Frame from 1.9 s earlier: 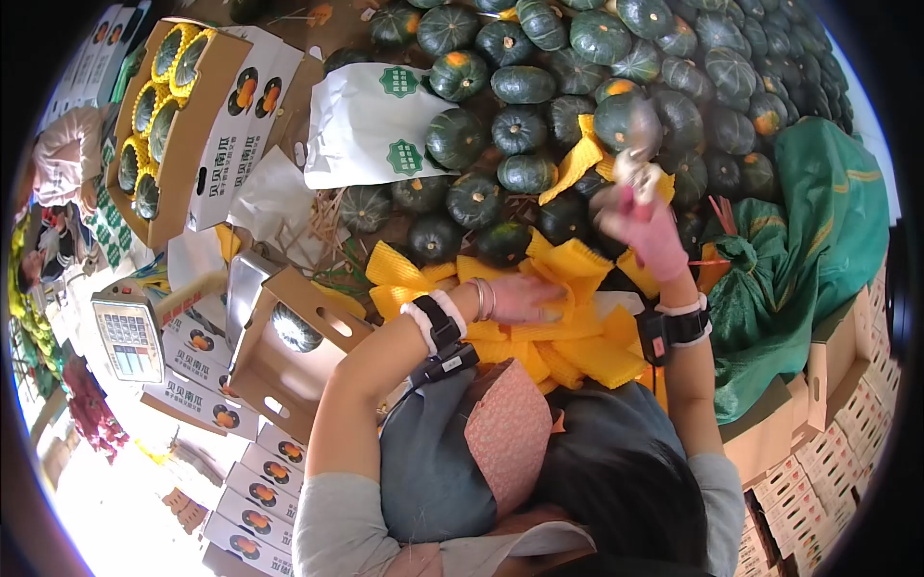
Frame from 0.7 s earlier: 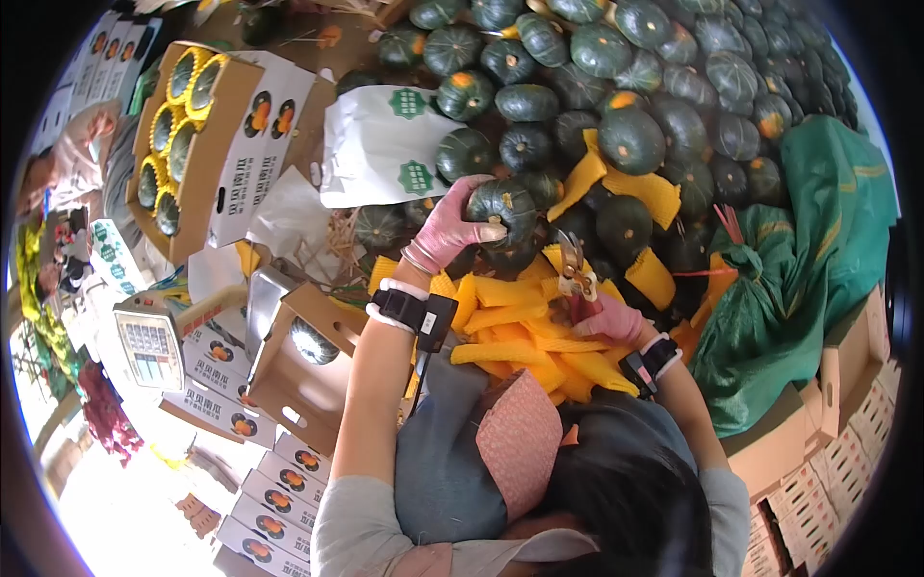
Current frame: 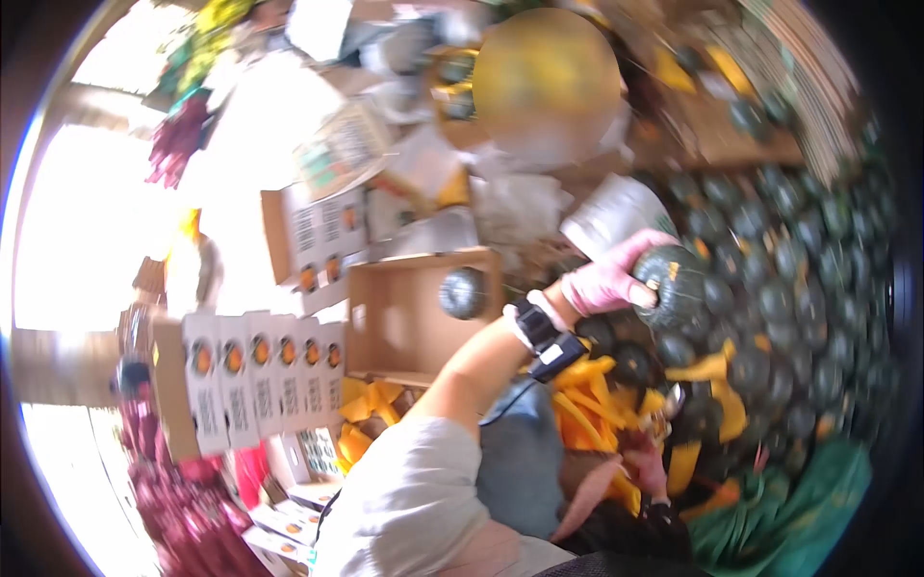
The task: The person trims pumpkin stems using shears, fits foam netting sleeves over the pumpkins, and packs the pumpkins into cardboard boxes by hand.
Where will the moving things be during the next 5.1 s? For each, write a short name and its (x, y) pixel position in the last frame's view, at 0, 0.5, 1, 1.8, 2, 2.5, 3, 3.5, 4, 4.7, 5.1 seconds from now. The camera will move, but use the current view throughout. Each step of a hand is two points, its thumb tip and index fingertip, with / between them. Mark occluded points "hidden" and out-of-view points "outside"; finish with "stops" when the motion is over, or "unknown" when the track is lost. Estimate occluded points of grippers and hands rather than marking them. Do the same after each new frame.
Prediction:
pink-handled pruning shears: (653, 423) (699, 451) outside outside outside hidden (770, 389) (758, 377) (754, 392) (748, 393) (745, 394)
dark green ribbed pumpkin: (668, 286) (360, 283) (264, 326) hidden hidden hidden hidden hidden hidden hidden hidden
white sheet with green stickers: (614, 221) (614, 221) (614, 221) (614, 221) (614, 221) (614, 221) (627, 239) (714, 372) (554, 226) stops
left hand: (649, 306)/(678, 244) (295, 249)/(338, 223) (228, 317)/(247, 307) (243, 214)/(273, 205) (260, 225)/(287, 223) (384, 235)/(403, 223) (627, 251)/(604, 214) (692, 357)/(704, 350) (663, 221)/(685, 185) (785, 288)/(794, 236) (783, 222)/(789, 233)
right hand: (628, 458)/(628, 436) (666, 479)/(670, 448) outside/(669, 566) outside outside unknown

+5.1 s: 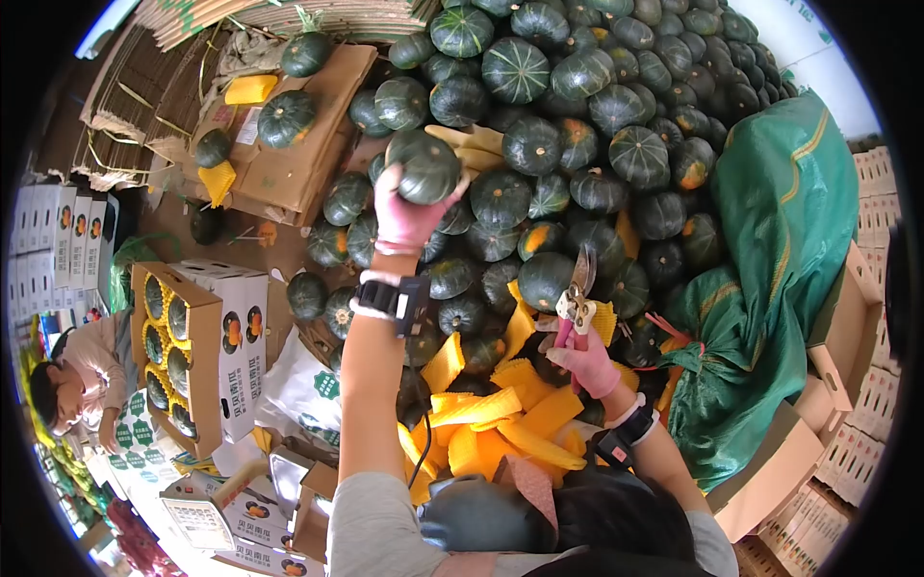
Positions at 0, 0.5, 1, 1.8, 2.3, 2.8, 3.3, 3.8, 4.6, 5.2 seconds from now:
pink-handled pruning shears: (576, 309) (557, 303) (570, 149) (554, 188) (376, 435) (674, 243) (584, 159) (672, 275) (668, 296) (585, 385)
green pumpkin with orange patch: (423, 166) (318, 374) (293, 532) (377, 526) stops
dark green ribbed pumpkin: (500, 199) (500, 199) (500, 199) (495, 197) (366, 480) (319, 544) (321, 520) stops
green ribbed pumpkin: (624, 288) (624, 288) (624, 288) (624, 288) (624, 288) (624, 288) (624, 288) (624, 288) (619, 290) (371, 509)
left hand: (390, 164)/(423, 138) (268, 386)/(329, 310) (302, 525)/(276, 518) (364, 523)/(347, 521) (357, 477)/(356, 427) (321, 538)/(300, 534) (325, 514)/(307, 518) (288, 521)/(272, 523) (355, 445)/(330, 416) (350, 528)/(351, 474)
right hand: (553, 353)/(547, 323) (538, 339)/(537, 319) (525, 164)/(542, 180) (497, 185)/(512, 194) (400, 493)/(396, 448) (629, 280)/(646, 266) (583, 205)/(600, 179) (639, 292)/(653, 295) (630, 290)/(628, 298) (584, 433)/(569, 372)

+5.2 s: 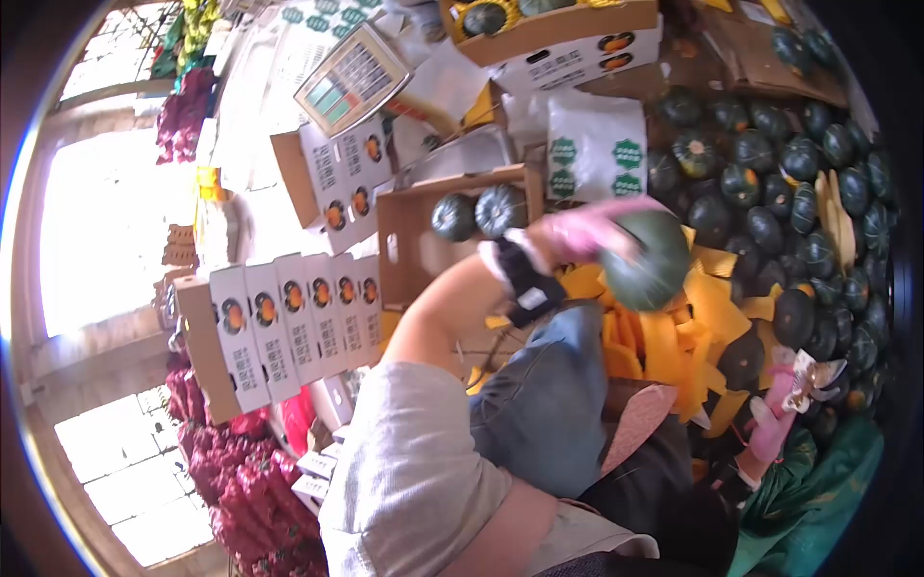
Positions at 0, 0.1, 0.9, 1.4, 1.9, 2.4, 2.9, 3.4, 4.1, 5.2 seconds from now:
pink-handled pruning shears: (803, 378) (800, 399) (794, 417) (813, 300) (744, 269) (782, 286) (782, 286) (782, 286) (781, 290) (746, 541)
green ribbed pumpkin: (644, 260) (517, 207) (453, 276) hidden hidden hidden hidden hidden hidden (436, 301)
dark green ribbed pumpkin: (835, 382) (835, 382) (835, 382) (835, 382) (832, 376) (819, 382) (758, 330) (748, 260) (738, 243) (738, 243)
olive-green pumpkin with yellow patch: (824, 426) (824, 426) (824, 426) (824, 426) (824, 426) (824, 426) (820, 426) (816, 425) (761, 231) (459, 491)
left hand: (631, 247)/(666, 221) (490, 200)/(529, 172) (440, 268)/(437, 254) (777, 353)/(756, 351) (719, 299)/(704, 286) (782, 366)/(792, 316) (774, 338)/(775, 305) (764, 262)/(759, 229) (765, 208)/(767, 206) (379, 423)/(561, 478)
right hand: (758, 405)/(784, 365) (764, 422)/(782, 389) (770, 440)/(773, 408) (784, 319)/(776, 314) (836, 374)/(841, 366) (824, 402)/(830, 373) (837, 390)/(840, 396) (827, 422)/(821, 424) (800, 305)/(809, 284) outside

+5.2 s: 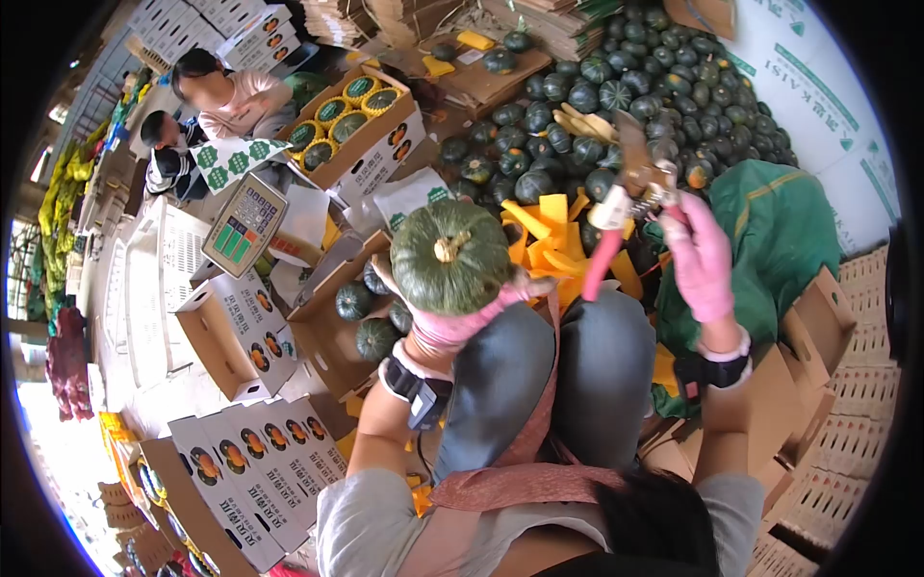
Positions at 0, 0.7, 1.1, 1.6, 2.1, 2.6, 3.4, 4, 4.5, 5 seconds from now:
pink-handled pruning shears: (637, 190) (547, 266) (583, 274) (550, 301) (567, 308) (585, 315) (553, 343) (579, 327) (567, 332) (560, 337)
olive-green pumpkin with yellow patch: (450, 257) (476, 437) (480, 417) (464, 395) (536, 428) (488, 370) (467, 343) (493, 353) (479, 349) (478, 345)
left hand: (384, 249)/(478, 202) (466, 408)/(515, 347) (417, 430)/(492, 336) (387, 405)/(484, 328) (498, 436)/(565, 361) (410, 364)/(504, 332) (400, 334)/(450, 294) (449, 357)/(502, 313) (479, 390)/(454, 300) (514, 385)/(439, 315)
right hand: (668, 220)/(667, 198) (550, 344)/(537, 315) (591, 348)/(544, 321) (543, 335)/(542, 353) (531, 416)/(515, 384) (579, 357)/(566, 341) (564, 386)/(578, 343) (595, 369)/(605, 327) (584, 383)/(596, 333) (575, 391)/(587, 343)

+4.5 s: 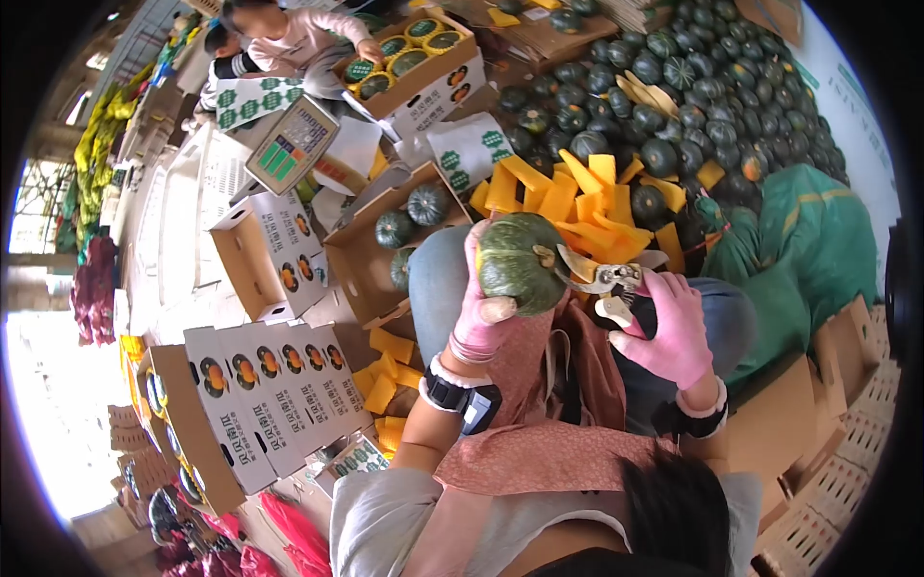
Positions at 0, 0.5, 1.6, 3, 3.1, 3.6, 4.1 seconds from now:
olive-green pumpkin with yellow patch: (521, 264) (519, 263) (529, 267) (437, 253) (382, 251) (356, 248) (357, 235)
left hand: (515, 307)/(500, 217) (551, 314)/(483, 228) (531, 305)/(509, 225) (361, 267)/(425, 210) (310, 272)/(378, 216) (366, 246)/(338, 239) (385, 295)/(380, 294)
right hand: (621, 332)/(640, 280) (610, 340)/(628, 292) (620, 305)/(636, 272) (616, 304)/(630, 287) (616, 304)/(629, 288) (615, 301)/(625, 276) (627, 302)/(637, 278)

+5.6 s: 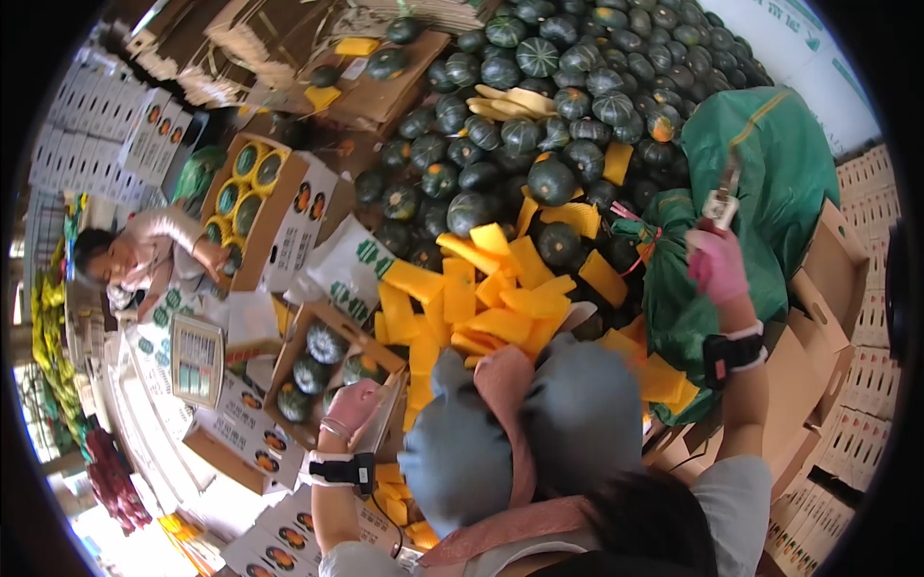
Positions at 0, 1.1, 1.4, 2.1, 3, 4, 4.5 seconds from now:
pink-handled pruning shears: (719, 206) (615, 130) (543, 240) (531, 296) (585, 355) (502, 365) (507, 369)
dark green ribbed pumpkin: (582, 160) (569, 142) (485, 242) (410, 392) (397, 478) (431, 481) (425, 485)
left hand: (382, 391)/(373, 397) (449, 230)/(479, 221) (444, 217)/(505, 215) (374, 372)/(469, 303) (333, 406)/(428, 342) (466, 438)/(442, 371) (456, 454)/(434, 371)
right hand: (693, 232)/(697, 234) (593, 154)/(586, 153) (549, 277)/(561, 233) (559, 328)/(568, 287) (572, 395)/(580, 358) (483, 422)/(491, 361) (500, 422)/(501, 362)

